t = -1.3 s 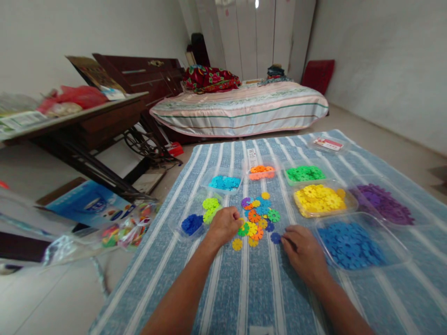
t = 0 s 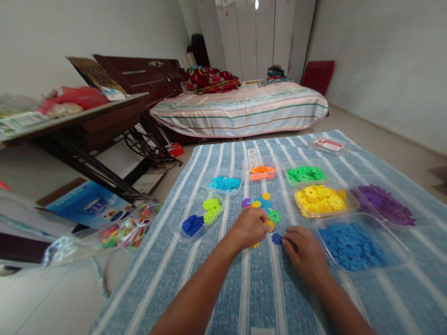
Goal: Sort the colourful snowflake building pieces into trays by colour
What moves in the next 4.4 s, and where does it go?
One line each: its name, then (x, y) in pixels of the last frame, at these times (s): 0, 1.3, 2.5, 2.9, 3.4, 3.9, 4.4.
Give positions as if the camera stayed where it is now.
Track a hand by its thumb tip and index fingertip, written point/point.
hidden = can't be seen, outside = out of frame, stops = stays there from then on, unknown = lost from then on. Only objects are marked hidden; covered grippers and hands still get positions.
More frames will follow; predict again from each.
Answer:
left hand: (271, 228)/(270, 229) (273, 201)/(270, 204) (262, 218)/(255, 218) (257, 213)/(257, 212) (248, 234)/(246, 230) (277, 200)/(274, 200) (259, 232)/(253, 231)

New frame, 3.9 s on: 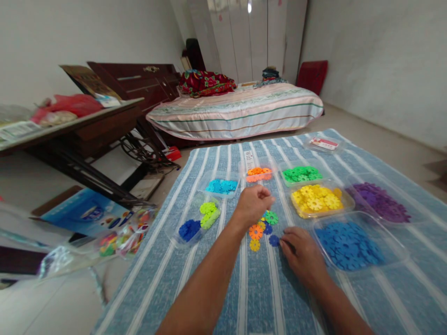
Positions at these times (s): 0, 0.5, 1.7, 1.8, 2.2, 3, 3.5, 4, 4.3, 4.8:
golden yellow snowflake piece: (255, 246) (255, 246) (255, 246) (255, 246) (255, 246) (255, 246) (258, 227) (257, 229) hidden hidden
left hand: (272, 203)/(270, 203) (256, 236)/(251, 234) (253, 220)/(246, 215) (252, 221)/(245, 215) (249, 223)/(244, 215) (255, 235)/(252, 234) (259, 233)/(260, 231) (256, 232)/(256, 229) (266, 218)/(266, 216) (271, 214)/(272, 209)

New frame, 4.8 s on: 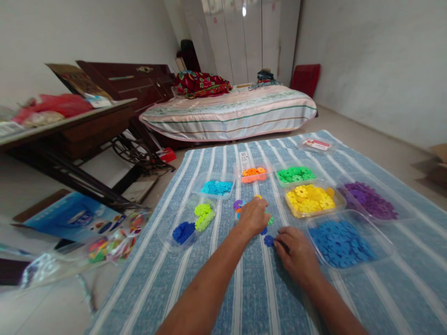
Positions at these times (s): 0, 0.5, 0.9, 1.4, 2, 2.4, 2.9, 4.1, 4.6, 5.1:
dark blue snowflake piece: (269, 241) (269, 241) (269, 241) (269, 241) (270, 241) (243, 243) (187, 236) hidden hidden hidden
green snowflake piece: (270, 220) (267, 217) (281, 172) hidden hidden hidden hidden hidden hidden hidden
light blue snowflake piece: hidden hidden hidden hidden (248, 221) (248, 221) (248, 221) hidden (228, 188) hidden
left hand: (266, 215)/(267, 210) (265, 221)/(267, 217) (277, 176)/(275, 170) (260, 235)/(261, 230) (267, 245)/(268, 242) (239, 247)/(240, 251) (179, 244)/(181, 244) (255, 217)/(254, 219) (231, 196)/(228, 194) (248, 221)/(248, 218)

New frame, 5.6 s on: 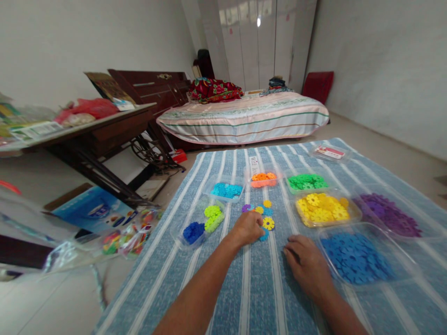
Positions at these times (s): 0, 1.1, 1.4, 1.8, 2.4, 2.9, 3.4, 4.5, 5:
purple snowflake piece: (247, 208) (247, 208) (247, 208) (247, 208) (246, 208) (245, 207) (278, 253) hidden hidden
left hand: (260, 232)/(262, 230) (250, 221)/(246, 222) (250, 223)/(247, 221) (246, 216)/(245, 220) (244, 212)/(246, 210) (240, 210)/(243, 212) (270, 246)/(274, 253) (242, 223)/(247, 225) (243, 224)/(248, 227)
right hand: (288, 250)/(283, 251) (288, 250)/(283, 251) (288, 250)/(283, 250) (287, 250)/(283, 251) (287, 249)/(282, 251) (282, 248)/(275, 246) (287, 251)/(281, 253) (250, 209)/(253, 209) (254, 204)/(256, 207)

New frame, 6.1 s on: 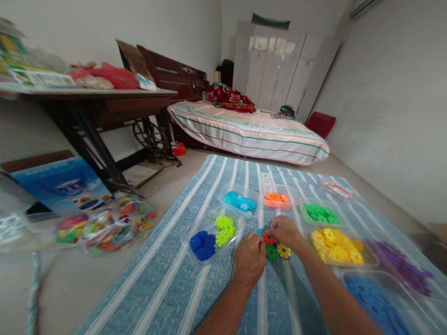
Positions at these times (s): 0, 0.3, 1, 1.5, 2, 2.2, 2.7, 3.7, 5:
orange snowflake piece: (269, 237) (278, 209) hidden hidden hidden hidden hidden hidden hidden
golden yellow snowflake piece: (278, 231) (278, 231) (279, 236) (346, 250) (368, 286) stops
bright yellow snowflake piece: (284, 250) (284, 250) (284, 250) (284, 250) (283, 254) (283, 253) (284, 266) stops
right hand: (268, 232)/(271, 235) (279, 202)/(280, 209) (278, 240)/(274, 236) (334, 246)/(333, 251) (280, 240)/(284, 240) (279, 238)/(282, 236) (289, 242)/(292, 246) (289, 258)/(288, 257) (293, 194)/(291, 195)

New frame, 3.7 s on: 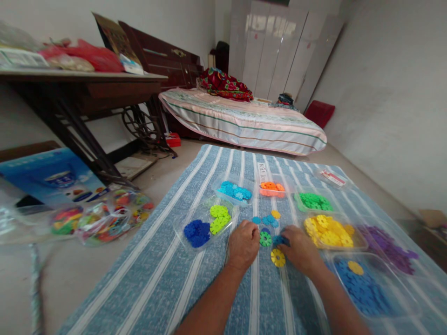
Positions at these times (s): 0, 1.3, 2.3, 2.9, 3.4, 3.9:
right hand: (281, 244)/(281, 243) (287, 183)/(286, 185) (281, 192)/(279, 193) (275, 194)/(274, 190) unknown

